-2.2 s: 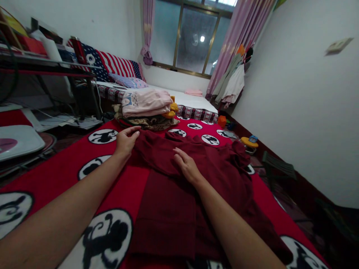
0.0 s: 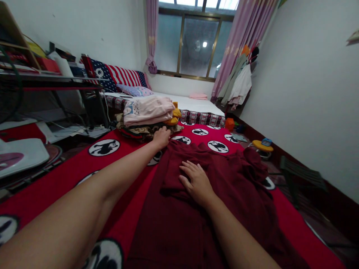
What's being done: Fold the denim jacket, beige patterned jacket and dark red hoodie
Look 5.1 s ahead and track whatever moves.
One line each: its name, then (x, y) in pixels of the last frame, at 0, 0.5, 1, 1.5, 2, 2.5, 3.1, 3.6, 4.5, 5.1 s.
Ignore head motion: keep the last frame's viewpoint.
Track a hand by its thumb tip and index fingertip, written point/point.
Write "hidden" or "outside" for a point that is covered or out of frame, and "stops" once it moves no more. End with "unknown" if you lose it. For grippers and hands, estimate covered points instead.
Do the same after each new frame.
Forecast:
dark red hoodie: (205, 198) (205, 205) (205, 204) (203, 201) (204, 200) (196, 178) (205, 185) (208, 185) (194, 182) (178, 181)
left hand: (171, 137)/(171, 137) (180, 159)/(181, 152) (179, 158)/(170, 144) (181, 160)/(178, 144) (179, 160)/(183, 145) (171, 149)/(172, 133) (194, 183)/(192, 165) (194, 182)/(193, 165) (181, 172)/(192, 166) (161, 150)/(172, 146)
right hand: (179, 176)/(177, 168) (180, 174)/(178, 168) (186, 169)/(182, 169) (200, 166)/(205, 158) (199, 160)/(204, 151) (196, 142)/(201, 131) (242, 155)/(245, 150) (281, 144)/(285, 142) (262, 234)/(261, 217) (200, 224)/(200, 215)

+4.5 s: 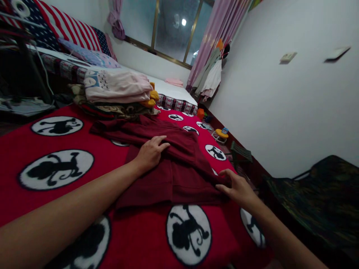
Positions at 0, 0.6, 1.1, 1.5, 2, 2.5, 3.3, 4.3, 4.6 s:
dark red hoodie: (171, 158) (158, 157) (159, 162) (158, 162) (157, 157) (158, 161) (155, 159) stops
left hand: (160, 150)/(170, 145) (140, 130)/(151, 127) (131, 129)/(131, 120) (134, 134)/(131, 125) (66, 91)/(59, 84) (142, 132)/(139, 124) (151, 145)/(151, 130) (145, 140)/(154, 142) (157, 142)/(155, 146)
right hand: (216, 186)/(217, 177) (178, 184)/(177, 179) unknown

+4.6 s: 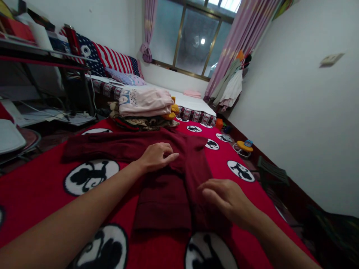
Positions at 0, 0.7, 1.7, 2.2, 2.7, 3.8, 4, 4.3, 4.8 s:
dark red hoodie: (173, 172) (177, 174) (172, 171) (170, 169) (172, 173) (183, 174) (182, 175) stops
left hand: (177, 156)/(175, 160) (199, 205)/(207, 205) (164, 161)/(162, 170) (103, 143)/(97, 135) (91, 103)/(95, 101) (181, 158)/(182, 159) (178, 150)/(172, 156) (153, 124)/(157, 131) (165, 144)/(163, 144)
right hand: (202, 193)/(200, 192) (200, 137)/(199, 138) (184, 152)/(186, 145) (185, 150)/(185, 146) (168, 155)/(169, 148) (234, 148)/(232, 148) (226, 140)/(226, 140) (191, 140)/(191, 139) (191, 153)/(196, 153)

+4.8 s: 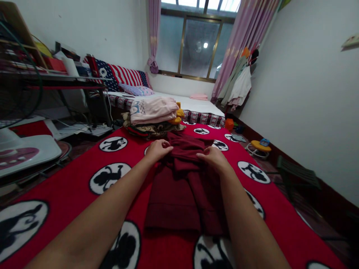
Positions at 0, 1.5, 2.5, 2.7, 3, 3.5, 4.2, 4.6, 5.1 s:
left hand: (172, 148)/(170, 147) (205, 178)/(202, 177) (190, 162)/(189, 159) (191, 162)/(190, 155) (191, 162)/(191, 156) (179, 154)/(182, 147) (153, 174)/(163, 176) (162, 156)/(163, 150) (165, 159)/(167, 151)
right hand: (197, 155)/(203, 155) (209, 144)/(210, 140) (175, 135)/(175, 130) (168, 133)/(168, 132) (168, 137)/(167, 134) (213, 170)/(206, 164) (221, 183)/(208, 181) (176, 165)/(176, 153) (194, 145)/(192, 147)

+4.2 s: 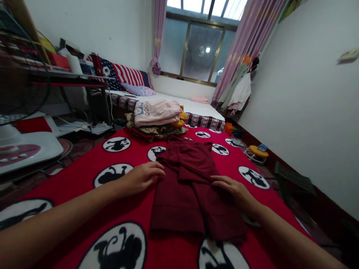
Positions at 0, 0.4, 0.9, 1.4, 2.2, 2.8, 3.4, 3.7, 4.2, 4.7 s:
dark red hoodie: (190, 178) (189, 179) (185, 179) (186, 178) (185, 179) (186, 180) (186, 180) (189, 181) (191, 181) (190, 147)
left hand: (157, 176)/(167, 179) (165, 158)/(167, 152) (168, 161)/(170, 154) (182, 165)/(179, 167) (175, 142)/(175, 136) (164, 161)/(165, 154) (159, 173)/(176, 166) (156, 194)/(179, 189) (155, 192)/(177, 193) (173, 127)/(171, 119)
right hand: (223, 187)/(211, 185) (180, 167)/(179, 156) (197, 148)/(195, 150) (195, 148)/(192, 150) (190, 150)/(187, 151) (184, 153)/(183, 162) (182, 160)/(181, 162) (209, 174)/(196, 168) (216, 193)/(205, 184) (217, 144)/(221, 137)

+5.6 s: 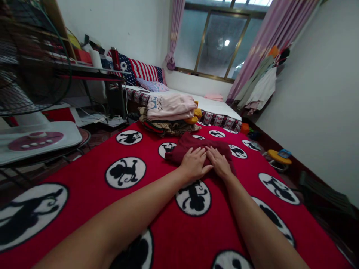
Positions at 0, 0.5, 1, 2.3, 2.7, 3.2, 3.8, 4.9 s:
dark red hoodie: (199, 153) (203, 152) (201, 143) (208, 137) (204, 150) (224, 145) (221, 187) (227, 145)
left hand: (214, 167)/(210, 154) (189, 165)/(196, 150) (184, 137)/(183, 125) (187, 135)/(182, 125) (184, 136)/(179, 124) (192, 128)/(190, 112) (241, 257)/(251, 241) (207, 163)/(215, 151)
right hand: (210, 152)/(206, 144) (206, 159)/(208, 149) (206, 152)/(209, 144) (234, 140)/(236, 139) (230, 147)/(236, 144) (275, 138)/(281, 135) (203, 167)/(198, 159) (241, 131)/(256, 118)

